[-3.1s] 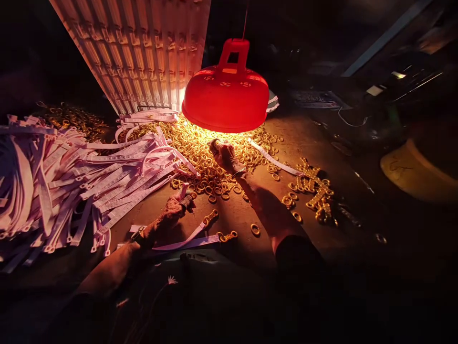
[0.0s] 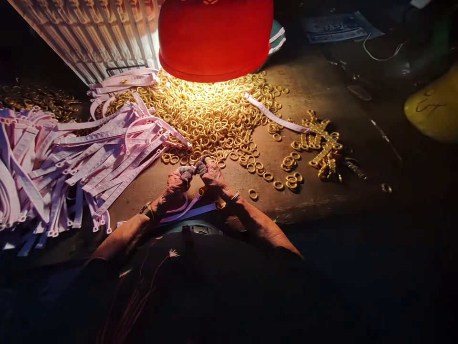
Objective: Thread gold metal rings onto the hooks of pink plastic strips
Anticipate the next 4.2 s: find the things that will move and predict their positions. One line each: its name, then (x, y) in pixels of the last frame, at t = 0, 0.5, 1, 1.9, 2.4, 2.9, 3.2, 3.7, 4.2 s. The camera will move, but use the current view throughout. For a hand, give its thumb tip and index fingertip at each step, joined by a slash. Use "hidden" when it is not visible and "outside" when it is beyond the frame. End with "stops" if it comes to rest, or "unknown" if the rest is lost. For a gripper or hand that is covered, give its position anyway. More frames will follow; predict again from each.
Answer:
pink plastic strip: (184, 204) (173, 208) (182, 226) (183, 228) (193, 219) (186, 219) (185, 215) (191, 222) (190, 210)
gold ring link: (195, 169) (194, 171) (202, 202) (201, 212) hidden hidden hidden hidden hidden
left hand: (197, 171)/(192, 173) (191, 174)/(182, 178) (200, 207)/(192, 211) (202, 215)/(188, 225) (199, 228)/(197, 232) (204, 230)/(191, 233) (202, 224)/(190, 227) (204, 212)/(198, 218) (202, 217)/(194, 221)
right hand: (195, 159)/(197, 166) (188, 177)/(195, 182) (193, 211)/(198, 205) (190, 223)/(197, 216) unknown

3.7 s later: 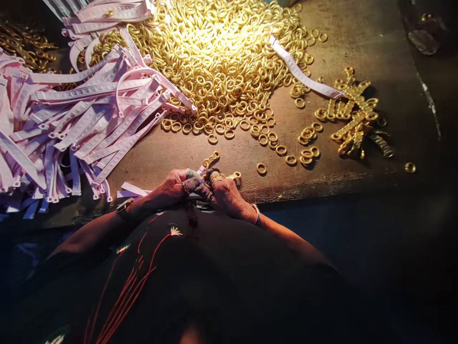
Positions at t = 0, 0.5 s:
pink plastic strip: (195, 194) (193, 182)

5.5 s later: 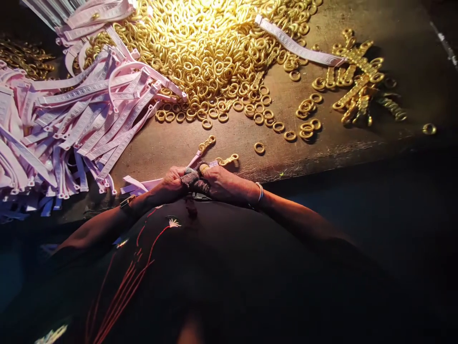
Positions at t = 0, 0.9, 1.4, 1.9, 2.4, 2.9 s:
pink plastic strip: (188, 174) (190, 175) (172, 180) stops
left hand: (208, 183)/(196, 186) (208, 156)/(203, 162) (200, 162)/(201, 160) (146, 121)/(145, 117) (143, 107)/(146, 111) (169, 112)/(163, 107)
right hand: (195, 183)/(201, 183) (204, 164)/(206, 164) (233, 112)/(227, 111) (233, 107)/(229, 104) (232, 106)/(231, 107) (229, 107)/(223, 106)

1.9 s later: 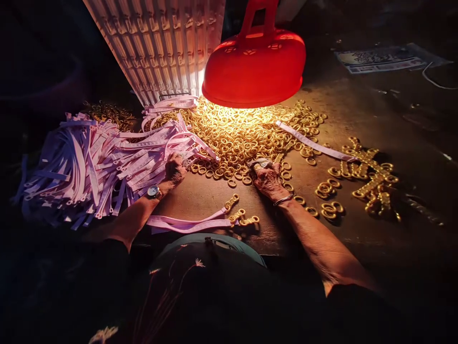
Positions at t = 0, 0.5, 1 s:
left hand: (183, 169)/(184, 166) (184, 159)/(185, 163) (206, 171)/(202, 165)

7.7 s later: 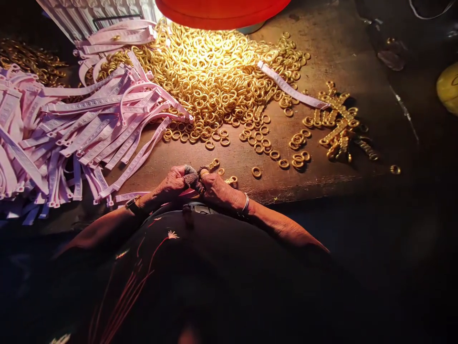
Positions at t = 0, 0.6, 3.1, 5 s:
pink plastic strip: (179, 196) (176, 196) (158, 200) (198, 188)
gold ring link: hidden hidden (207, 178) (219, 180)
pink plastic strip: (288, 90) (288, 90) (288, 90) (294, 66)
left hand: (204, 180)/(196, 181) (202, 172)/(195, 174) (205, 192)/(195, 196) (202, 169)/(200, 172)
right hand: (196, 185)/(200, 187) (191, 178)/(200, 181) (194, 193)/(203, 195) (295, 99)/(295, 93)

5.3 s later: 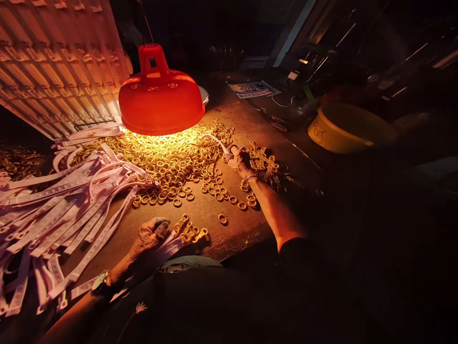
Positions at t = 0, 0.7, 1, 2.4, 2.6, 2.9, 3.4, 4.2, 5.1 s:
pink plastic strip: (166, 249) (125, 279) (125, 279) hidden hidden hidden hidden hidden hidden
pink plastic strip: (217, 140) (134, 246) (125, 262) (110, 278) (119, 283) (129, 279) (138, 266) (109, 288) (121, 288)
gold ring link: hidden hidden (158, 202) (152, 217) (154, 216) (156, 211) (158, 209) (156, 227) (169, 248)
left hand: (170, 223)/(169, 224) (154, 201)/(151, 198) (150, 207)/(151, 215) unknown
right hand: (227, 157)/(225, 155) (160, 231)/(158, 231) (158, 207)/(152, 192) (163, 220)/(164, 221) (162, 220)/(165, 219) (158, 212)/(161, 212) (158, 209)/(159, 208) (153, 217)/(164, 230) (162, 260)/(170, 254)

